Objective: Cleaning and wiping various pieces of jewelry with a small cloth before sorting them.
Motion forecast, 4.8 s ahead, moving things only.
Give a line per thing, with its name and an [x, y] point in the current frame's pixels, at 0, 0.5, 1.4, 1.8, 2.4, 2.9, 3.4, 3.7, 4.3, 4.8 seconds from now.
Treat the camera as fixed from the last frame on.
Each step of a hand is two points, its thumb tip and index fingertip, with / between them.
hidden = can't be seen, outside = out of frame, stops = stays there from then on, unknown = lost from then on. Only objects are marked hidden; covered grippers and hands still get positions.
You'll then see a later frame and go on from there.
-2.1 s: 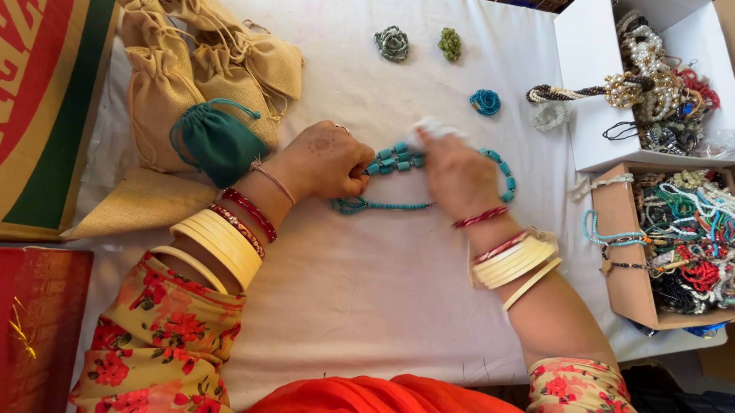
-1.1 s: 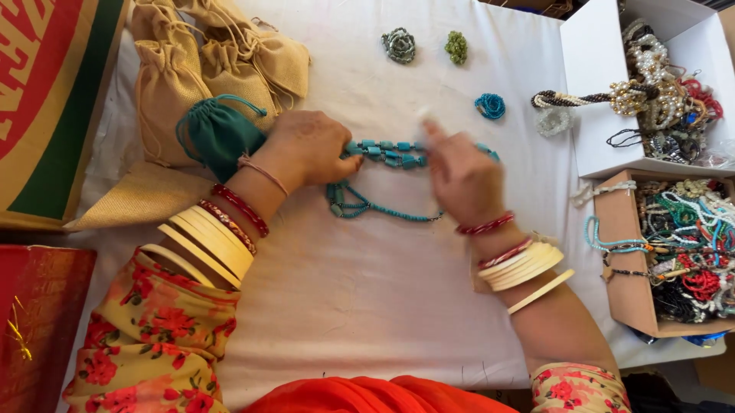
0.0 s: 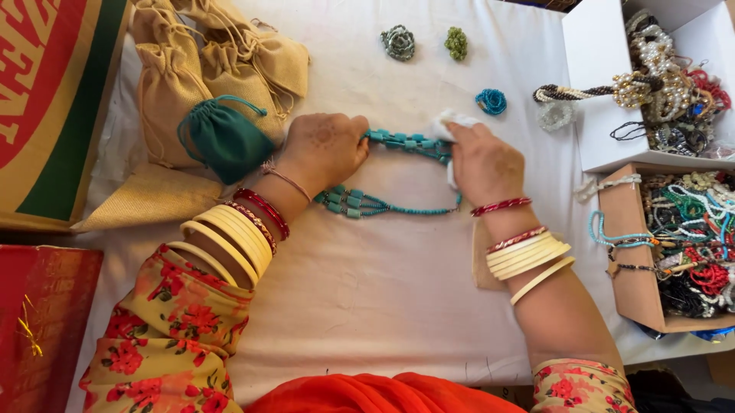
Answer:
turquoise bead necklace: [393, 155] [376, 155] [395, 139] [395, 135] [386, 138] [386, 136] [389, 145] [386, 144] [405, 170] [410, 190]
small white cloth: [452, 132] [389, 189] [452, 156] [415, 174] [424, 136] [444, 136] [439, 185] [450, 194] [445, 132] [407, 138]
left hand: [369, 139]/[356, 139] [366, 130]/[347, 111] [388, 157]/[394, 126] [387, 168]/[378, 115] [383, 166]/[373, 118] [383, 162]/[372, 119] [369, 128]/[357, 122] [354, 116]/[336, 91] [393, 188]/[378, 168] [397, 210]/[383, 201]
right hand: [453, 142]/[448, 128] [399, 204]/[391, 197] [478, 167]/[455, 165] [444, 184]/[420, 184] [453, 152]/[434, 151] [475, 145]/[457, 148] [466, 183]/[452, 187] [478, 193]/[461, 192] [452, 153]/[436, 136] [419, 164]/[398, 143]

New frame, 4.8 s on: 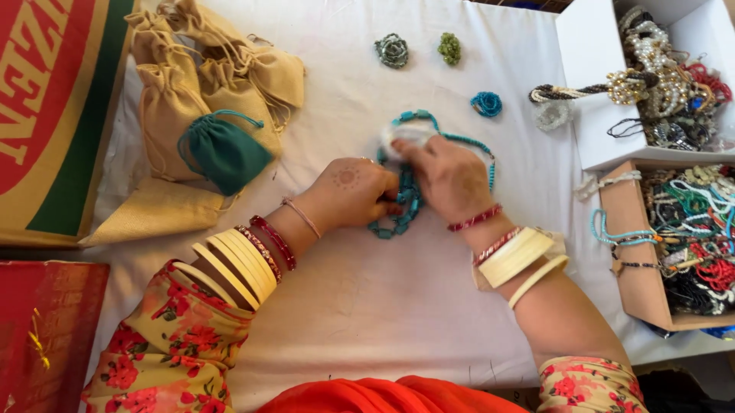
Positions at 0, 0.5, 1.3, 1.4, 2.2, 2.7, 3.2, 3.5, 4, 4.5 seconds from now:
turquoise bead necklace: [409, 189] [416, 211] [427, 197] [429, 194] [419, 203] [424, 199] [428, 194] [416, 204] [415, 211] [414, 211]
small white cloth: [404, 139] [393, 152] [435, 129] [448, 128] [403, 154] [426, 139] [445, 128] [406, 155] [400, 164] [400, 164]
left hand: [397, 210]/[383, 201] [407, 235]/[401, 218] [401, 229]/[395, 213] [399, 228]/[395, 214] [397, 227]/[391, 213] stops
right hand: [417, 164]/[396, 144] [414, 169]/[381, 157] [443, 144]/[430, 134] [458, 137]/[446, 124] [424, 172]/[405, 155] [439, 156]/[427, 139] [457, 146]/[447, 133] [425, 170]/[409, 156] [416, 184]/[398, 168] [413, 193]/[396, 172]

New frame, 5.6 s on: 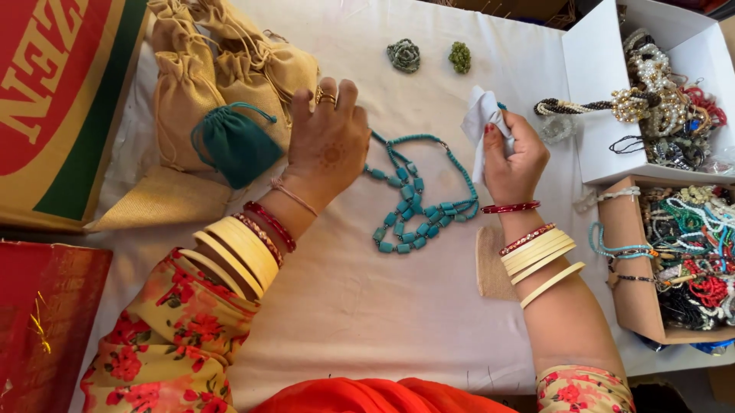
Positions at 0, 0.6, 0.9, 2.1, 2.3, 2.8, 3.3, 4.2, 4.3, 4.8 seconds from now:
turquoise bead necklace: [411, 197] [402, 166] [392, 155] [425, 180] [430, 175] [430, 171] [427, 173] [461, 144] [420, 170] [415, 176]
small white cloth: [485, 122] [447, 143] [418, 159] [450, 144] [474, 144] [463, 130] [459, 132] [396, 158] [425, 133] [417, 133]
left hand: [367, 131]/[349, 116] [394, 147]/[393, 118] [386, 172]/[383, 143] [392, 230]/[388, 226] [385, 233]/[380, 227] [385, 237]/[377, 231] [380, 237]/[369, 230] stops
right hand: [489, 123]/[493, 115] [453, 147]/[455, 131] [428, 176]/[417, 166] [462, 159]/[453, 144] [473, 141]/[475, 132] [467, 142]/[460, 128] [465, 141]/[458, 124] [413, 185]/[395, 168] [441, 150]/[426, 138] [429, 148]/[415, 137]

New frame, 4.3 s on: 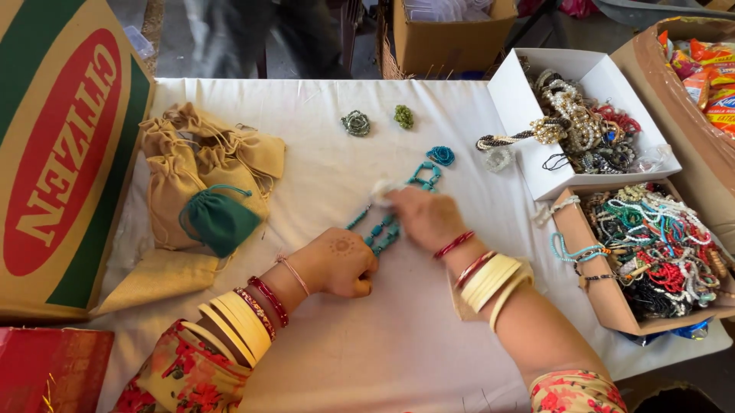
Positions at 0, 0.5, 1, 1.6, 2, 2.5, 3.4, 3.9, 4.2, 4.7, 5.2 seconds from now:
turquoise bead necklace: [388, 223] [385, 228] [380, 228] [381, 228] [418, 194] [389, 222] [388, 225] [408, 197] [399, 219] [393, 220] [387, 227]
small white cloth: [387, 192] [380, 193] [375, 195] [369, 197] [357, 215] [400, 181] [383, 189] [362, 212] [427, 170] [414, 177] [379, 194]
right hand: [403, 203]/[389, 195] [392, 203]/[378, 196] [387, 212]/[371, 201] [383, 222]/[362, 204] [384, 235]/[353, 219] [409, 195]/[401, 185] [402, 203]/[382, 187] [379, 230]/[358, 217] [433, 179]/[429, 168] [423, 185]/[413, 174] [399, 205]/[382, 194]

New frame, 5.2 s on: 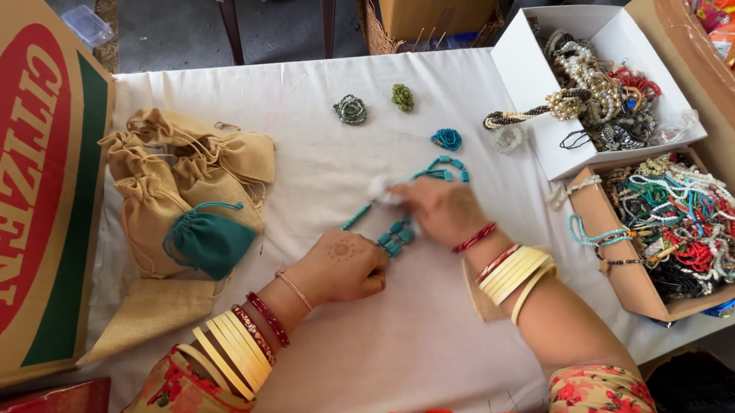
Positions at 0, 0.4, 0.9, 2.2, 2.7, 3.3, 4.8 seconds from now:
turquoise bead necklace: [400, 227] [419, 190] [406, 218] [389, 216] [375, 211] [357, 204] [374, 240]
small white cloth: [387, 190] [369, 210] [424, 156] [458, 144] [460, 129] [482, 127] [390, 163]
left hand: [378, 278]/[366, 278] [378, 275]/[366, 275] [376, 274]/[363, 273] [336, 186]/[326, 185] [514, 23]/outside [389, 285]/[378, 266] [404, 328]/[403, 317]
right hand: [409, 201]/[390, 190] [390, 218]/[372, 204] [436, 169]/[427, 152] [463, 143]/[458, 143] [469, 126]/[464, 125] [494, 141]/[509, 111] [414, 172]/[393, 159]

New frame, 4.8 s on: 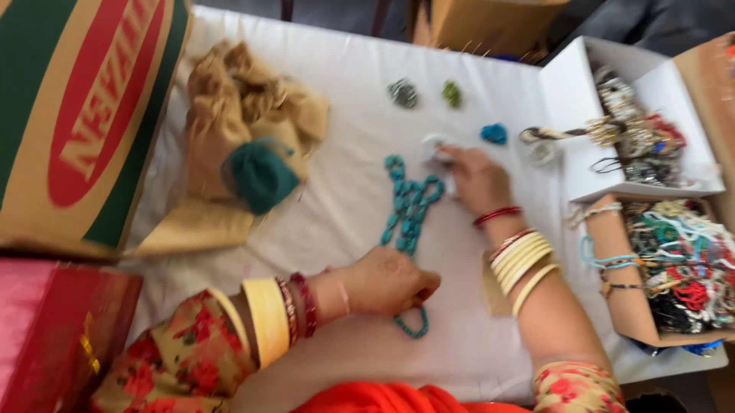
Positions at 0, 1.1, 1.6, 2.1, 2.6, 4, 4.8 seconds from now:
turquoise bead necklace: [409, 218] [412, 206] [414, 207] [414, 206] [414, 209] [436, 166] [432, 229]
small white cloth: [436, 151] [440, 159] [434, 159] [431, 160] [441, 159] [454, 147] [397, 185]
left hand: [421, 305]/[422, 295] [427, 299]/[461, 301] [417, 305]/[433, 308] [425, 313]/[434, 303] [423, 307]/[434, 299] [468, 103]/[454, 111] [424, 287]/[422, 264]
right hand: [457, 165]/[441, 149] [441, 173]/[434, 152] [442, 174]/[432, 153] [445, 166]/[436, 148] [457, 168]/[446, 151] [468, 143]/[469, 131] [419, 196]/[403, 186]

